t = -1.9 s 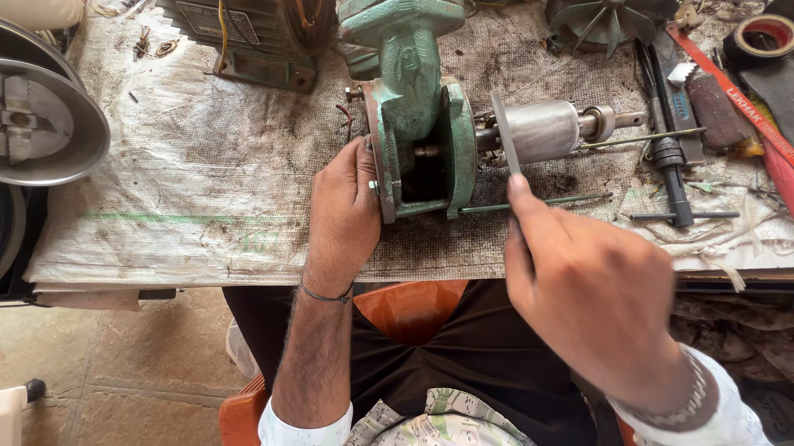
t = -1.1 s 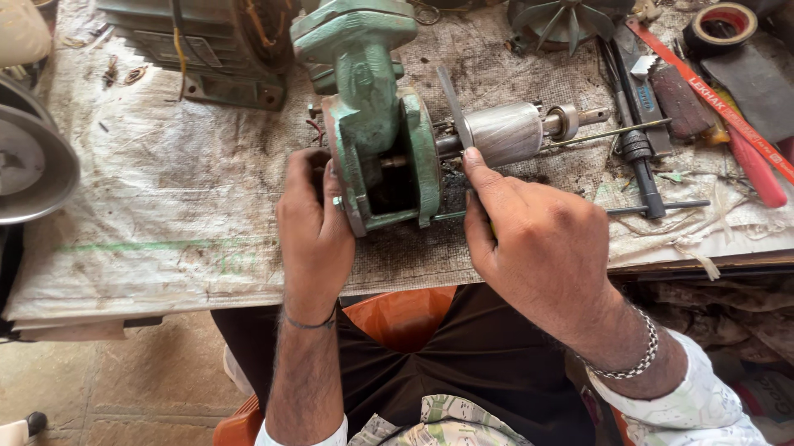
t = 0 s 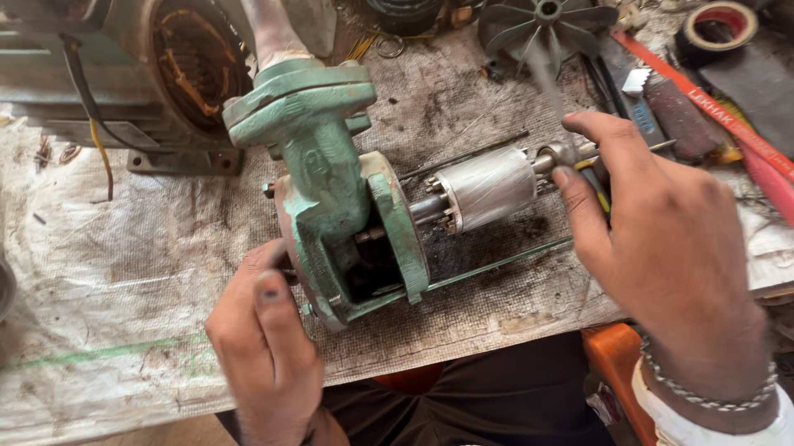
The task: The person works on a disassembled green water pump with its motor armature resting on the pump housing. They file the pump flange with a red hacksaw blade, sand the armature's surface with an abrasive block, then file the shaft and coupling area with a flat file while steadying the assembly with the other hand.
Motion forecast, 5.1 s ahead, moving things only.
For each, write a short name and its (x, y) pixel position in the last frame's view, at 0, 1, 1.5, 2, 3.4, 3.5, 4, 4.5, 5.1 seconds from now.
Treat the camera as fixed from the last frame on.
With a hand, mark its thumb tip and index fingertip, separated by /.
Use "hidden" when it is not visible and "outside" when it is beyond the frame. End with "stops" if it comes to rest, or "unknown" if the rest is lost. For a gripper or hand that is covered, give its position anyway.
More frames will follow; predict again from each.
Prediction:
flat file with black and yellow handle: (576, 151) (593, 135) stops
red hacksaw blade: (707, 107) (686, 94) (714, 99) (762, 200) (561, 312) (566, 315) (552, 326) (501, 359) (493, 351)
left hand: (277, 268)/(292, 236) (338, 266)/(320, 237) (339, 265)/(316, 244) (323, 262)/(309, 229) (320, 269)/(313, 248) (320, 271)/(310, 252) (310, 275)/(289, 256) (300, 272)/(290, 255) (302, 273)/(289, 260)
right hand: (562, 172)/(576, 120) (719, 136)/(731, 99) (754, 120)/(771, 112) outside (477, 256)/(497, 242) (483, 258)/(502, 245) (469, 259)/(488, 250) (444, 279)/(453, 271) (449, 297)/(452, 283)

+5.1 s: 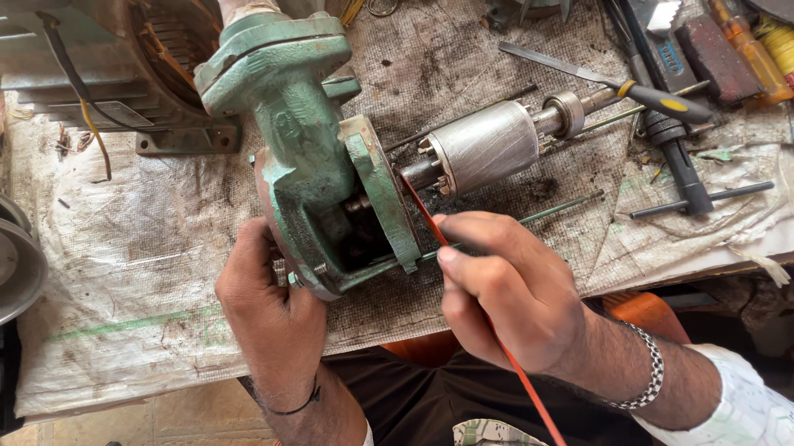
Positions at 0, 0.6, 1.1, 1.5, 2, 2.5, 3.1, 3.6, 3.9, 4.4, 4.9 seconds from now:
red hacksaw blade: (486, 317) (486, 321) (480, 322) (491, 334) (513, 310) (545, 307) (508, 344) (491, 347) (513, 337) (501, 337) (527, 357)
right hand: (452, 265)/(452, 250) (441, 269)/(442, 252) (437, 267)/(435, 248) (437, 257)/(438, 240) (466, 260)/(453, 239) (502, 283)/(495, 194) (462, 269)/(448, 218) (454, 273)/(439, 235) (458, 269)/(461, 249) (442, 272)/(443, 252) (444, 278)/(456, 265)

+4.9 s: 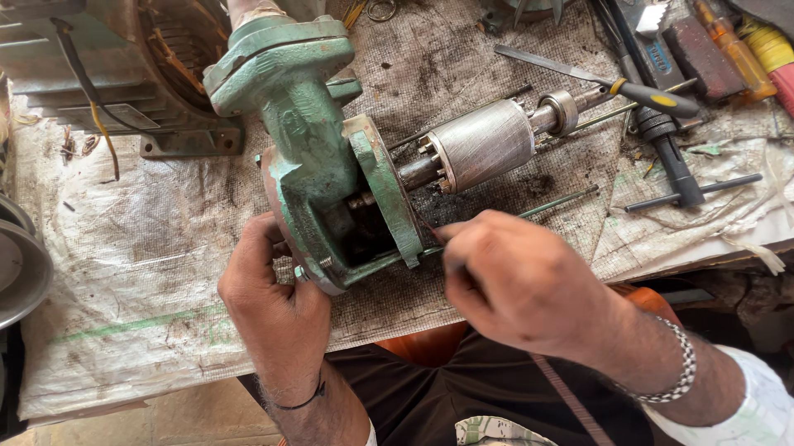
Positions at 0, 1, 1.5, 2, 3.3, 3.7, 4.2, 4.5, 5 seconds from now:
red hacksaw blade: (527, 347) (514, 345) (509, 326) (494, 332) (528, 315) (538, 311) (490, 331) (484, 334) (529, 330)
left hand: (306, 251)/(298, 219) (316, 238)/(301, 222) (316, 240)/(300, 224) (313, 247)/(298, 225) (306, 246)/(299, 218) (308, 238)/(301, 216) (305, 248)/(299, 218) (308, 238)/(301, 219) (310, 246)/(294, 226)
right hand: (445, 272)/(457, 258) (449, 283)/(460, 273) (459, 275)/(464, 261) (452, 284)/(465, 285) (463, 256)/(469, 233) (475, 250)/(481, 229) (440, 262)/(443, 247) (431, 270)/(431, 254) (462, 264)/(464, 252)

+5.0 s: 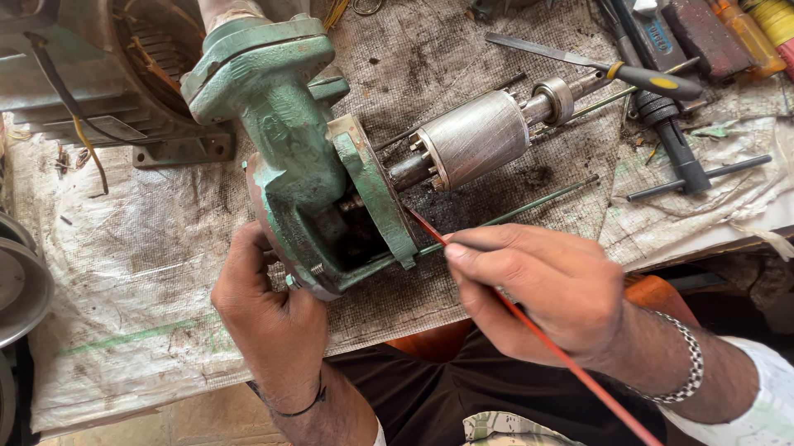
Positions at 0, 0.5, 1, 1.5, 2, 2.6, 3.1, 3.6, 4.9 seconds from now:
red hacksaw blade: (532, 328) (506, 358) (596, 317) (566, 309) (520, 325) (564, 329) (523, 336) (505, 332) (587, 291)
right hand: (461, 263)/(463, 251) (432, 275)/(431, 261) (501, 241)/(498, 226) (478, 252)/(471, 222) (452, 251)/(450, 231) (442, 239)/(439, 212) (430, 262)/(420, 230) (433, 264)/(424, 234) (491, 258)/(479, 233)

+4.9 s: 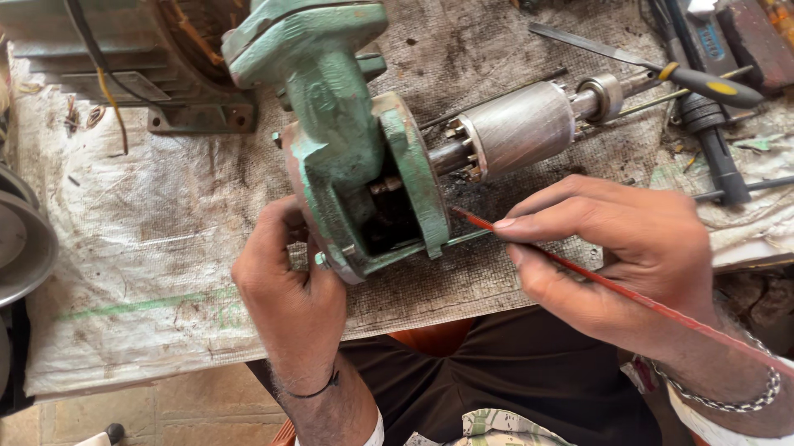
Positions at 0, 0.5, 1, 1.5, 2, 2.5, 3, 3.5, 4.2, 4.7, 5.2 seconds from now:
red hacksaw blade: (620, 291) (631, 305) (608, 326) (583, 343) (644, 277) (634, 294) (573, 341) (623, 287) (595, 336) (612, 322) (632, 270)
right hand: (520, 251)/(511, 225) (504, 274)/(483, 245) (484, 261)/(475, 236) (505, 293)/(502, 268) (561, 255)/(543, 227) (529, 247)/(527, 219) (483, 275)/(484, 251) (533, 245)/(531, 218) (489, 273)/(483, 246) (525, 272)/(516, 247) (535, 264)/(523, 232)

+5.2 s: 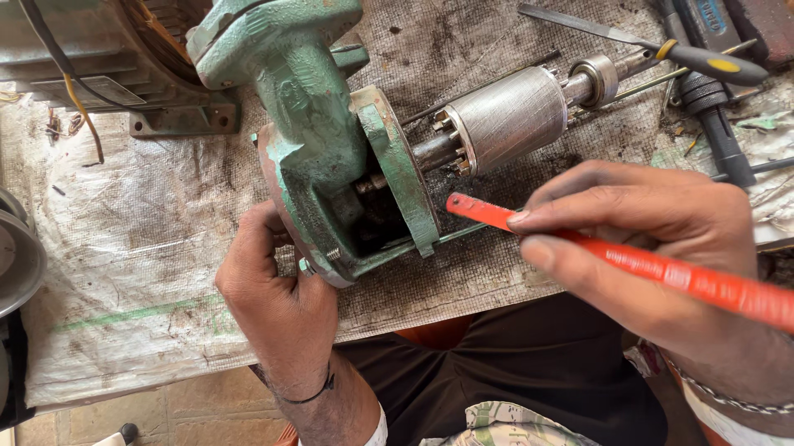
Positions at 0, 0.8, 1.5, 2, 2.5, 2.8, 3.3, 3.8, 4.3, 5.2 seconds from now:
red hacksaw blade: (633, 260) (624, 201) (635, 193) (637, 182) (620, 299) (600, 301) (572, 303) (534, 303) (517, 301) (535, 302)
left hand: (323, 219)/(302, 206) (318, 221)/(302, 204) (309, 221)/(303, 199) (315, 238)/(311, 180) (329, 223)/(316, 194) (331, 220)/(317, 200) (328, 221)/(314, 191) (322, 219)/(311, 193) (323, 216)/(310, 190) (318, 216)/(309, 172)
right hand: (532, 256)/(519, 224) (518, 219)/(511, 196) (558, 192)/(550, 166) (600, 170)/(568, 158) (496, 212)/(494, 183) (489, 223)/(487, 184) (469, 211)/(465, 171) (455, 214)/(452, 178) (456, 222)/(448, 183) (457, 219)/(457, 185)

